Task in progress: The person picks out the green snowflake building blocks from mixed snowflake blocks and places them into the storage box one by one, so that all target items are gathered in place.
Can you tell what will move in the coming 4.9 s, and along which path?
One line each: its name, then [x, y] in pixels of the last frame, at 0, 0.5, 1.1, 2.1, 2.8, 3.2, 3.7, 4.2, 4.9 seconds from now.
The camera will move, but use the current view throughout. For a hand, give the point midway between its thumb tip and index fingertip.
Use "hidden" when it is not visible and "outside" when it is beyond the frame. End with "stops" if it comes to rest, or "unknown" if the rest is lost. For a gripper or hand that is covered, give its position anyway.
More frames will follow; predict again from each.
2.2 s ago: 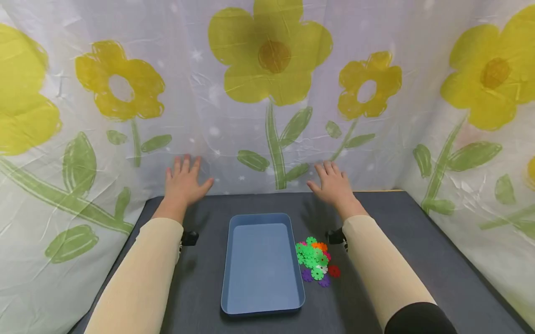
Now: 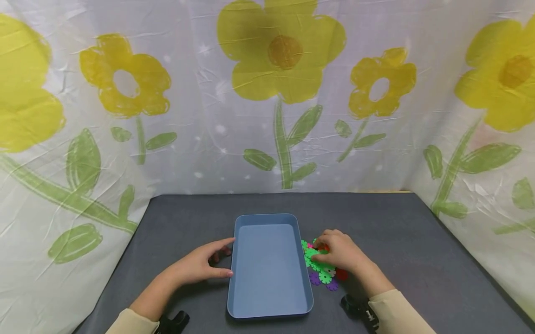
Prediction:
green snowflake block: hidden [309, 252] [309, 253] [300, 236] [266, 264] [249, 288] [242, 306] stops
right hand: [306, 253] [305, 252] [301, 253] [294, 239] [262, 265] [246, 288] [239, 303] [237, 307] [253, 277]

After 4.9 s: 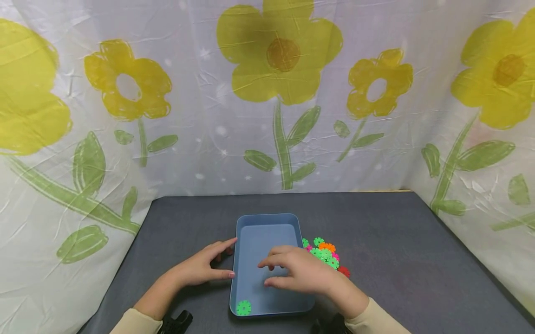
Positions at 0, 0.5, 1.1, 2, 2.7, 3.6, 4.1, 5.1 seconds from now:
green snowflake block: [325, 254] [325, 254] [325, 254] [324, 252] [321, 241] [276, 252] [257, 270] [251, 286]
right hand: [256, 275] [286, 237] [315, 237] [319, 252] [315, 241] [269, 253] [252, 272] [247, 286]

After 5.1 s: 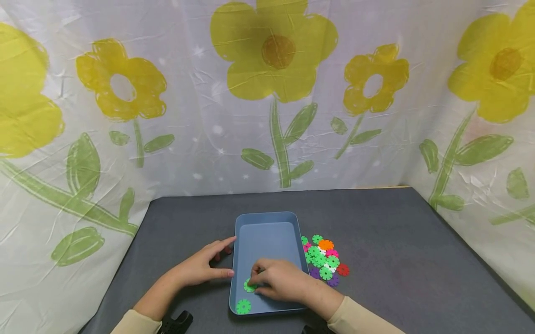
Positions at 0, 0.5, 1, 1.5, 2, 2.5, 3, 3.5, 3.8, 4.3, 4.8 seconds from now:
green snowflake block: [318, 239] [318, 239] [318, 239] [318, 239] [318, 239] [316, 240] [314, 237] [313, 236] [313, 236] [313, 225] [303, 220]
right hand: [245, 286] [247, 287] [253, 273] [287, 232] [309, 236] [313, 243] [308, 238] [307, 236] [308, 235] [308, 226] [299, 220]

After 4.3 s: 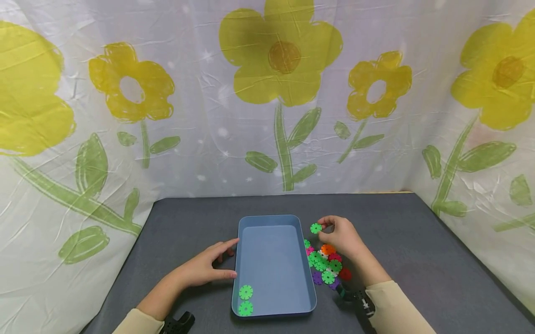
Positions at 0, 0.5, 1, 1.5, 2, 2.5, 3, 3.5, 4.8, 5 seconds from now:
green snowflake block: [316, 228] [306, 222] [287, 220] [260, 239] [248, 256] [249, 273] [246, 278] stops
right hand: [311, 229] [302, 223] [283, 222] [257, 238] [244, 255] [246, 271] [248, 272] [258, 247] [299, 243] [298, 243]

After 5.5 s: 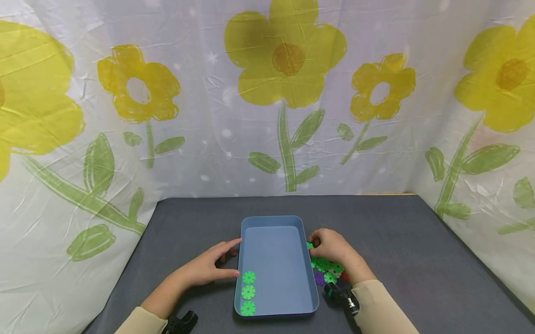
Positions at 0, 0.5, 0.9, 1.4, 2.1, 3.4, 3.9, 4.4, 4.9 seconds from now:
green snowflake block: [310, 245] [315, 237] [315, 225] [299, 223] [270, 237] [250, 251] [250, 262] stops
right hand: [301, 247] [310, 238] [309, 228] [294, 225] [267, 239] [247, 250] [247, 260] [248, 259] [258, 248]

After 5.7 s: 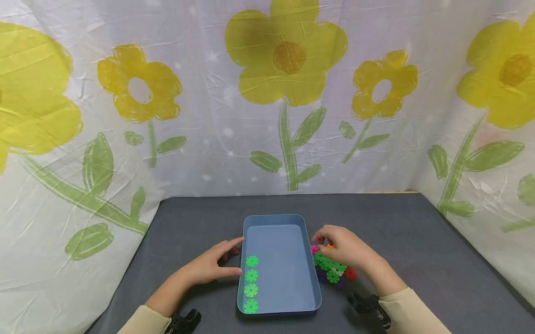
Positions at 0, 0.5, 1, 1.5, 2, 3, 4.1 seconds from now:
green snowflake block: [323, 257] [320, 256] [320, 252] [311, 236] [288, 226] [254, 241] [252, 252]
right hand: [309, 244] [315, 257] [316, 252] [305, 237] [284, 228] [249, 239] [251, 241]

